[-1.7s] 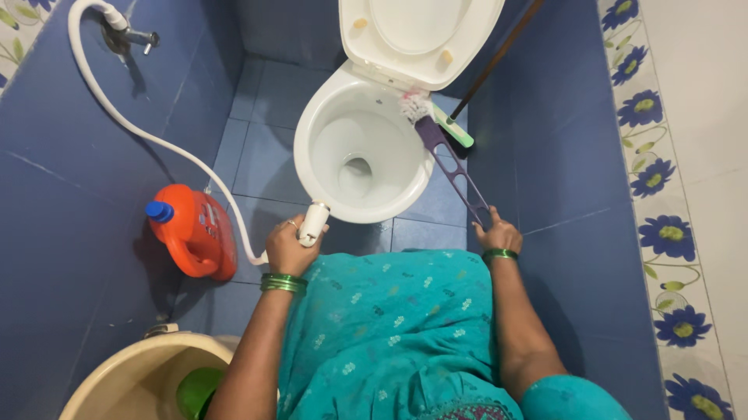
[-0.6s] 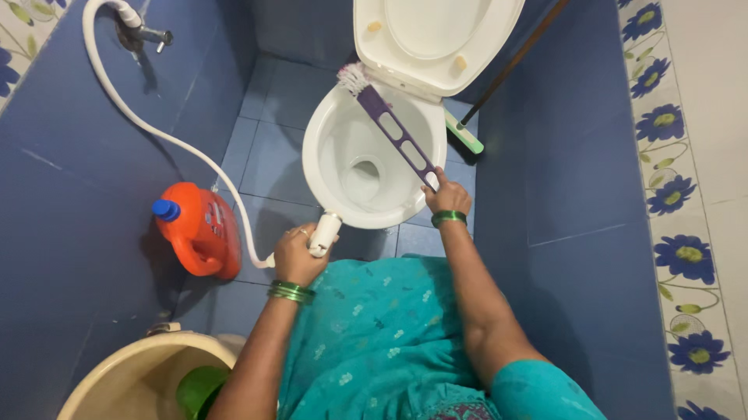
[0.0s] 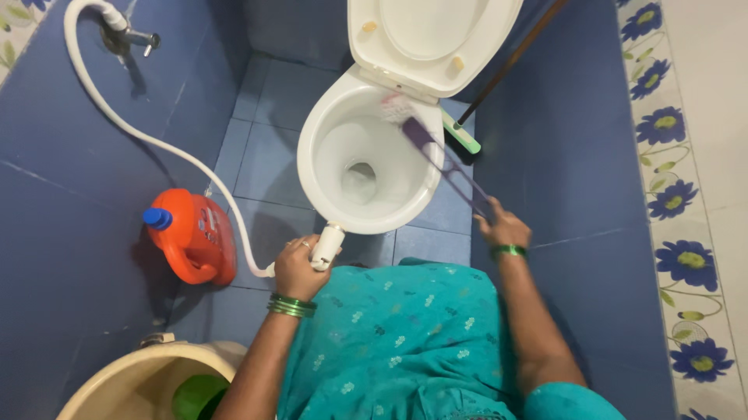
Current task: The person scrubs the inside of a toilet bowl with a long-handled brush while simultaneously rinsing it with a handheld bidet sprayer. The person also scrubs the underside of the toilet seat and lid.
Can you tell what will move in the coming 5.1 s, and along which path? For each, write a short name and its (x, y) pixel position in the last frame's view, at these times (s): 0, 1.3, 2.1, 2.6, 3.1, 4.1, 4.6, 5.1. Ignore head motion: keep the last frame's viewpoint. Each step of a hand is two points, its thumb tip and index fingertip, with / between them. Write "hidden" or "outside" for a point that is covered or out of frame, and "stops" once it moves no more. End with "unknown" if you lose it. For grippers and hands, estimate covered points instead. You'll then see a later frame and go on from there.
purple long-handled toilet brush: (439, 159) (436, 149) (406, 147) (386, 141) (352, 147) (336, 160) (343, 144) (335, 158)
right hand: (477, 219)/(492, 198) (457, 208)/(475, 194) (415, 214)/(435, 199) (410, 203)/(424, 186) (395, 202)/(405, 182) (391, 213)/(397, 189) (390, 199)/(399, 178) (391, 207)/(401, 185)

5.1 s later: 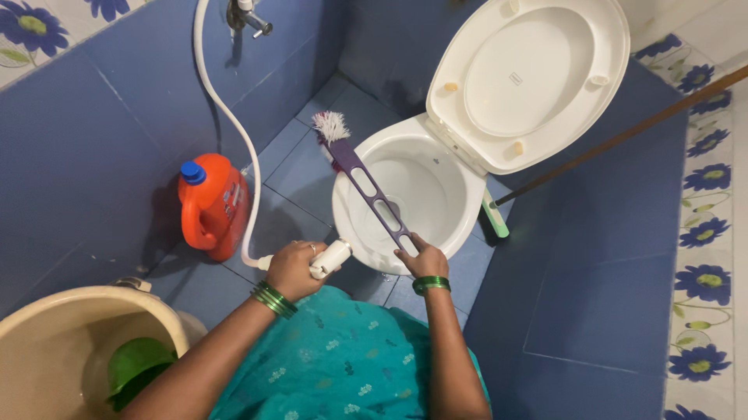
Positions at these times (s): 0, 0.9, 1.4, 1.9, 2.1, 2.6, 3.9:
purple long-handled toilet brush: (366, 184) (418, 174) (424, 176) (405, 178) (395, 183) (393, 188) (441, 306)
right hand: (398, 252)/(416, 235) (412, 245)/(434, 236) (418, 244)/(439, 233) (409, 247)/(428, 237) (403, 254)/(423, 240) (418, 262)/(435, 245) (464, 395)/(481, 371)

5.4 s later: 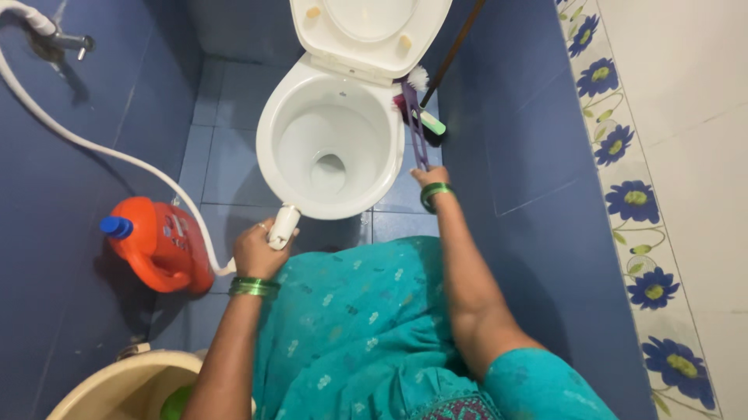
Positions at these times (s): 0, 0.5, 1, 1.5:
purple long-handled toilet brush: (416, 123) (403, 113) (403, 113) (416, 125)
right hand: (411, 171)/(423, 173) (386, 164)/(401, 162) (386, 162)/(393, 160) (416, 190)/(417, 184)

